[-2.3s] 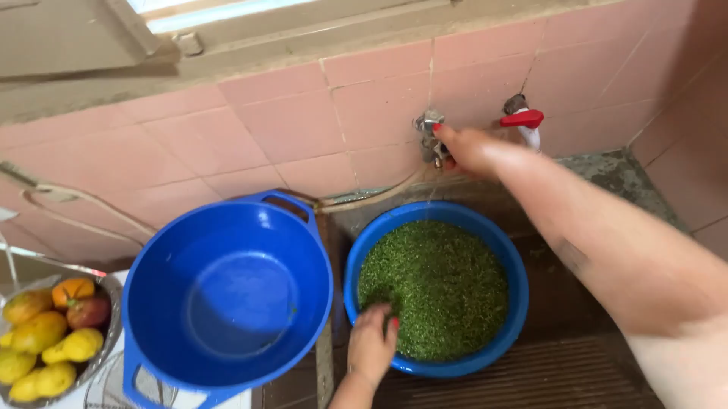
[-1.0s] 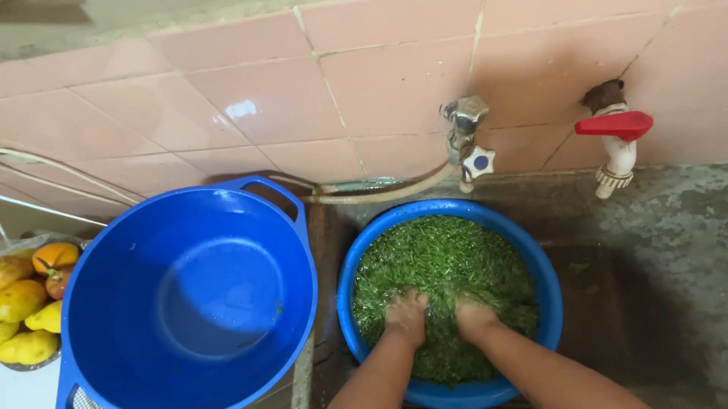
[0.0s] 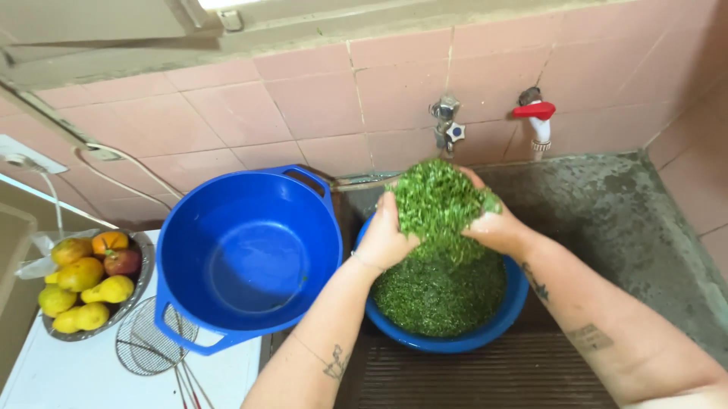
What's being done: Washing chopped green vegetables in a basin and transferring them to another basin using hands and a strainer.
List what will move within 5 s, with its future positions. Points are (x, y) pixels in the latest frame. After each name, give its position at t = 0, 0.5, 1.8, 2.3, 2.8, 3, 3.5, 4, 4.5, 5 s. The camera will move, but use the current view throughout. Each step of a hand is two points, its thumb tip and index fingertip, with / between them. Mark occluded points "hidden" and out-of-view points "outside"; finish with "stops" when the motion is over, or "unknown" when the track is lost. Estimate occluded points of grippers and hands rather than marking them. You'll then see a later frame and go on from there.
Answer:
handful of chopped greens: (439, 208) (438, 219) (263, 270) stops
handful of chopped greens: hidden hidden hidden (432, 246) (438, 237) (435, 248) (430, 269) (428, 252) (429, 252) (430, 235)
left hand: (414, 237)/(402, 203) (418, 249)/(394, 206) (310, 207)/(312, 200) (385, 224)/(381, 238) (416, 235)/(410, 225) (417, 269)/(421, 242) (412, 296)/(414, 263) (420, 268)/(399, 229) (417, 230)/(391, 238) (423, 222)/(409, 219)
right hand: (440, 233)/(452, 161) (392, 239)/(401, 167) (392, 226)/(398, 199) (483, 228)/(486, 243) (458, 230)/(461, 237) (447, 256)/(454, 237) (452, 288)/(446, 263) (438, 274)/(450, 230) (438, 234)/(460, 245) (443, 228)/(454, 237)

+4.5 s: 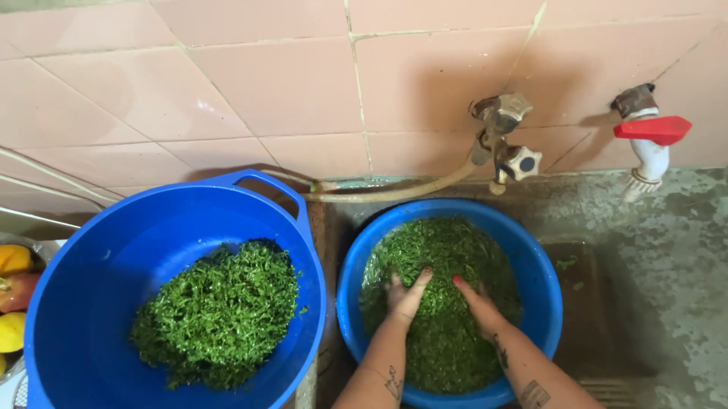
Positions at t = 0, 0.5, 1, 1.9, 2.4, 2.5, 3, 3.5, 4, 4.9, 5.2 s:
handful of chopped greens: (441, 295) (450, 281) (468, 222) (471, 239) (330, 193) (263, 222) (232, 282) (234, 286) (221, 290) (214, 299) (214, 299)
left hand: (428, 270)/(390, 267) (445, 281)/(419, 260) (471, 292)/(431, 258) (476, 285)/(428, 273) (228, 284)/(225, 231) (134, 296)/(152, 244) (208, 394)/(218, 383) (172, 394)/(223, 345) (198, 406)/(204, 398) (407, 232)/(414, 247) (422, 291)/(422, 267)
right hand: (456, 278)/(479, 281) (472, 290)/(479, 284) (473, 309)/(532, 272) (504, 326)/(544, 308) (221, 394)/(308, 325) (114, 404)/(232, 336) (322, 341)/(330, 293) (464, 341)/(465, 326) (485, 328)/(479, 314) (477, 237)/(486, 246) (451, 277)/(472, 267)

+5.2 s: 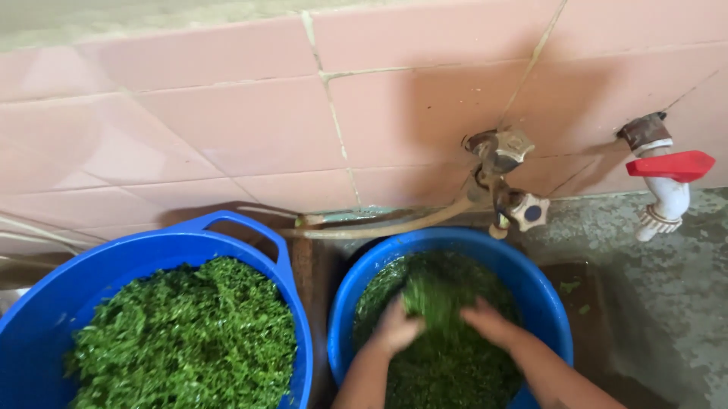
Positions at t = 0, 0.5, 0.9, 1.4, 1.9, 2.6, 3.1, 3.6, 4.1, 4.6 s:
handful of chopped greens: (438, 301) (427, 312) (444, 355) (447, 338) (476, 321) (484, 283) (489, 303) (423, 278) (196, 364) (206, 351)
left hand: (421, 329)/(419, 301) (417, 332)/(384, 303) (405, 362)/(401, 347) (435, 337)/(419, 325) outside/(473, 343) (499, 366)/(466, 344) outside/(480, 394) (405, 391)/(371, 312) outside/(85, 395) outside/(168, 383)
right hand: (451, 313)/(472, 297) (439, 326)/(460, 286) (452, 339)/(459, 347) (473, 335)/(475, 333) outside/(490, 353) (526, 401)/(499, 327) outside/(558, 357) outside outside outside/(403, 397)

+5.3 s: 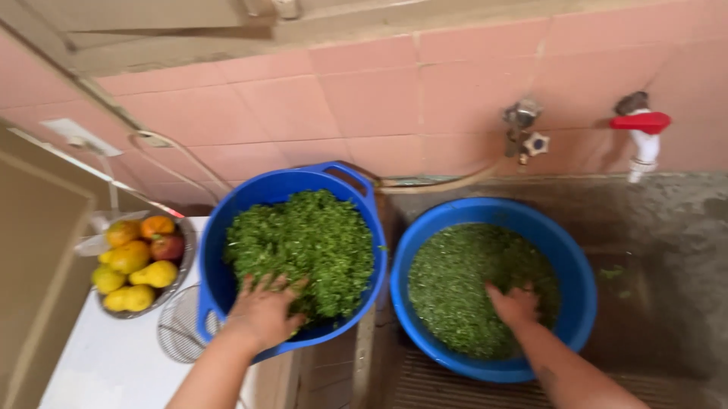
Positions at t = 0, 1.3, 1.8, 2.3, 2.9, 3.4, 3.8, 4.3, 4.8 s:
handful of chopped greens: hidden hidden hidden (479, 278) (483, 276) (484, 262) (489, 259) (502, 245) (518, 193)
left hand: (308, 313)/(308, 275) (471, 267)/(465, 255) (464, 251)/(451, 237) (453, 248)/(434, 261) (437, 240)/(451, 265) (445, 227)/(430, 241) (465, 228)/(465, 242) (497, 227)/(478, 214) (518, 200)/(482, 198)
right hand: (484, 284)/(512, 287) (492, 276)/(496, 270) (476, 258)/(481, 240) (505, 265)/(512, 269) (528, 263)/(521, 271) (530, 246)/(539, 254) (513, 269)/(519, 261) (529, 236)/(522, 228) (530, 197)/(551, 193)

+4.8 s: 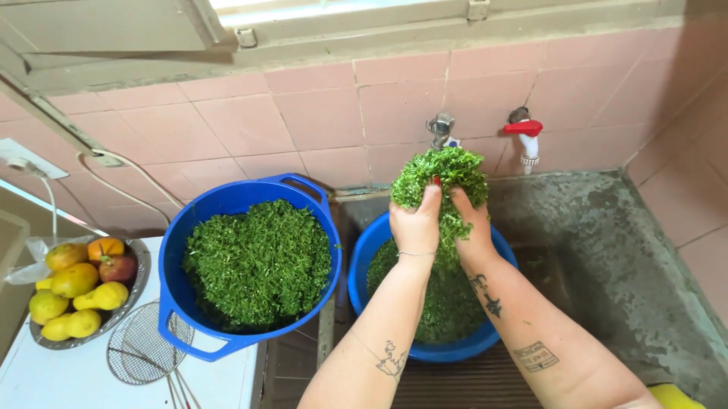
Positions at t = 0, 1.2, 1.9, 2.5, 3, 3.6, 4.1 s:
handful of chopped greens: (441, 191) (444, 210) (267, 256) (269, 250) (265, 249) (254, 262) (254, 262)
left hand: (437, 191)/(412, 195) (428, 197)/(415, 205) (239, 241)/(209, 233) (232, 239)/(235, 226) (246, 270)/(242, 252) (401, 262)/(401, 252) (400, 302)/(411, 299)
right hand: (443, 187)/(462, 186) (441, 198)/(443, 211) (274, 261)/(298, 245) (286, 279)/(290, 260) (280, 280)/(284, 258) (436, 272)/(428, 264) (432, 169)/(446, 156)

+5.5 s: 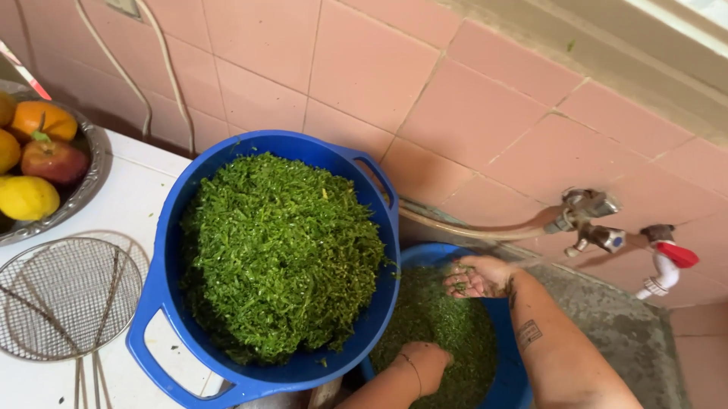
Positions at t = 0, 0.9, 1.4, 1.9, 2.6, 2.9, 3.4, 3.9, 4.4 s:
left hand: (426, 370)/(451, 367) (425, 364)/(447, 360) (424, 365)/(447, 361) (422, 364)/(443, 361) (423, 368)/(441, 366) (425, 370)/(439, 369) (429, 362)/(450, 360) (433, 323)/(437, 317) (431, 331)/(439, 326)
right hand: (455, 261)/(448, 267) (428, 270)/(420, 269) (452, 273)/(445, 278) (465, 253)/(444, 266) (475, 305)/(436, 288) (463, 305)/(439, 280) outside/(481, 388) (431, 324)/(419, 337) (469, 260)/(440, 267)

